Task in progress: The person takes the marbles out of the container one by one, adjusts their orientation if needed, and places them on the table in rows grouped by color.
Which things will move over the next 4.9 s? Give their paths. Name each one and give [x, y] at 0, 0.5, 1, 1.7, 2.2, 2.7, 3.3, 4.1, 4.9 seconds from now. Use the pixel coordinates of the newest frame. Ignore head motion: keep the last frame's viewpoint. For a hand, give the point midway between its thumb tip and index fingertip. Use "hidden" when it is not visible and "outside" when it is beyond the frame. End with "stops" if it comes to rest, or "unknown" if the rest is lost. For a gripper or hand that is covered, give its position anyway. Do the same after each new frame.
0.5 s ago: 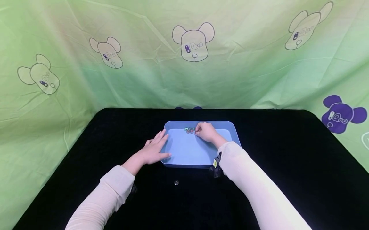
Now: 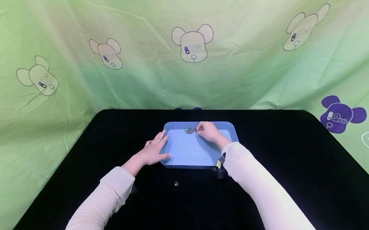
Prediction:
red glass marble: [196, 131] [197, 132] [197, 133] [197, 135] [196, 138] [196, 140] [195, 146] [195, 154] [194, 165]
right hand: [208, 132] [208, 131] [206, 133] [206, 135] [206, 138] [205, 141] [205, 146] [204, 155] [204, 167]

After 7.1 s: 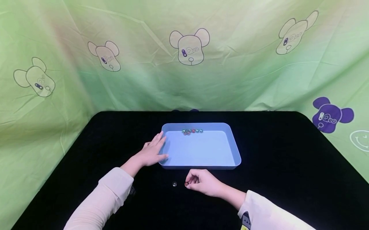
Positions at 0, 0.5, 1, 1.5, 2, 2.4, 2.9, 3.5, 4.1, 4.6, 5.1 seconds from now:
right hand: [197, 186] [196, 187] [196, 187] [197, 184] [198, 180] [198, 176] [199, 168] [202, 158] [204, 152] [203, 147] [203, 143]

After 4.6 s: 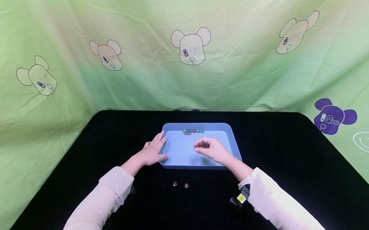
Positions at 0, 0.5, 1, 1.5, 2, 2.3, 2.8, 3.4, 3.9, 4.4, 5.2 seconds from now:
right hand: [204, 148] [203, 144] [204, 139] [204, 137] [203, 135] [203, 134] [201, 133] [200, 133] [201, 133] [199, 133] [198, 134]

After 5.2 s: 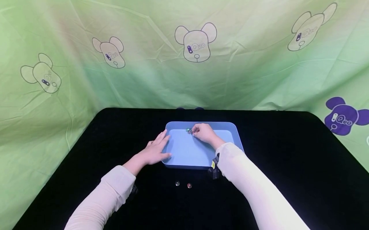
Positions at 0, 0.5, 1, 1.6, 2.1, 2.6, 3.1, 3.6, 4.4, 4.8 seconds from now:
clear marble with red swirl: [193, 133] [193, 133] [193, 133] [195, 134] [197, 134] [197, 135] [196, 137] [196, 139] [198, 143] [201, 146]
right hand: [202, 133] [203, 134] [203, 134] [205, 134] [207, 134] [207, 135] [205, 137] [206, 140] [208, 144] [211, 147]

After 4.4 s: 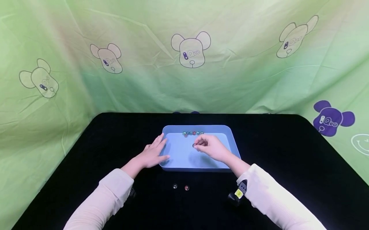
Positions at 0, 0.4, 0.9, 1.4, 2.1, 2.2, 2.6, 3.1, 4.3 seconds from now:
clear marble with red swirl: [194, 145] [197, 148] [199, 154] [200, 159] [201, 168] [201, 170] [201, 176] [200, 181] [198, 188]
right hand: [204, 146] [206, 149] [208, 154] [209, 160] [210, 169] [211, 171] [211, 177] [209, 182] [207, 189]

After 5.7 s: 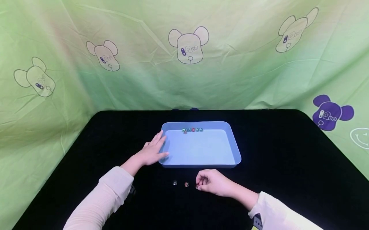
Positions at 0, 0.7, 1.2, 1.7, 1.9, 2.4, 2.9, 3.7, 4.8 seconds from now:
right hand: [207, 187] [209, 182] [208, 173] [209, 161] [209, 158] [208, 152] [207, 146] [204, 141] [201, 136]

